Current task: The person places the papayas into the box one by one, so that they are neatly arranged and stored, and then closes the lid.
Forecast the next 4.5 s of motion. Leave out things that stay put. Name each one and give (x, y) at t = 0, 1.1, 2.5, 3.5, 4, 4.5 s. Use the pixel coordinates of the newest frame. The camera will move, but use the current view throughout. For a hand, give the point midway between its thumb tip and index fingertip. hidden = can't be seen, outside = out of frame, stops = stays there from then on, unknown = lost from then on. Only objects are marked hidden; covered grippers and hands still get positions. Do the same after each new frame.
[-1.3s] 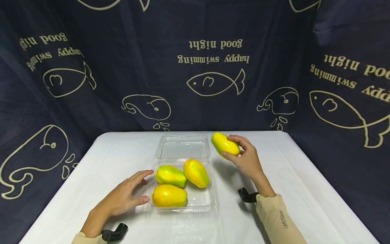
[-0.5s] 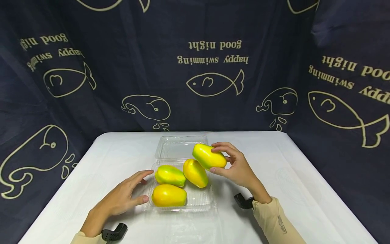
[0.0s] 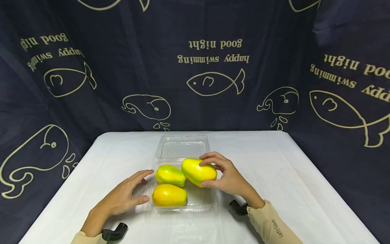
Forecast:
yellow-green papaya: (199, 171) (193, 187) (194, 190) stops
right hand: (201, 176) (193, 194) (197, 188) (207, 165) stops

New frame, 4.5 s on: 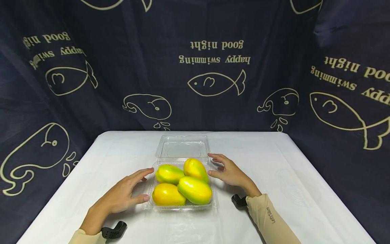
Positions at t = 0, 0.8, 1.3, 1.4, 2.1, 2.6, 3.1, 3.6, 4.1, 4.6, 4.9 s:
clear plastic box's hinged lid: (183, 147) (183, 142) (183, 137) (183, 137) (182, 138) (179, 142) (178, 145) (178, 150) (178, 159) (177, 164) (177, 166)
left hand: (151, 184) (151, 184) (151, 184) (151, 184) (150, 184) (150, 184) (151, 185) (150, 185) (148, 184) (144, 182) (142, 180)
right hand: (208, 164) (208, 163) (208, 162) (208, 162) (213, 154) (213, 152) (216, 153) (220, 153) (217, 164) (218, 169) (218, 173)

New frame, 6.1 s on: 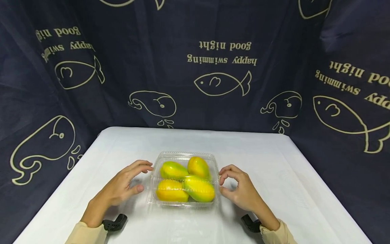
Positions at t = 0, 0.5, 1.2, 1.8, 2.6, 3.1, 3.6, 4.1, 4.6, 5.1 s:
left hand: (149, 178) (153, 183) (153, 186) (152, 187) (153, 189) (153, 189) (153, 188) (154, 188) (153, 187) (152, 182)
right hand: (221, 188) (221, 193) (219, 197) (219, 197) (219, 198) (219, 198) (219, 197) (219, 197) (219, 196) (220, 193)

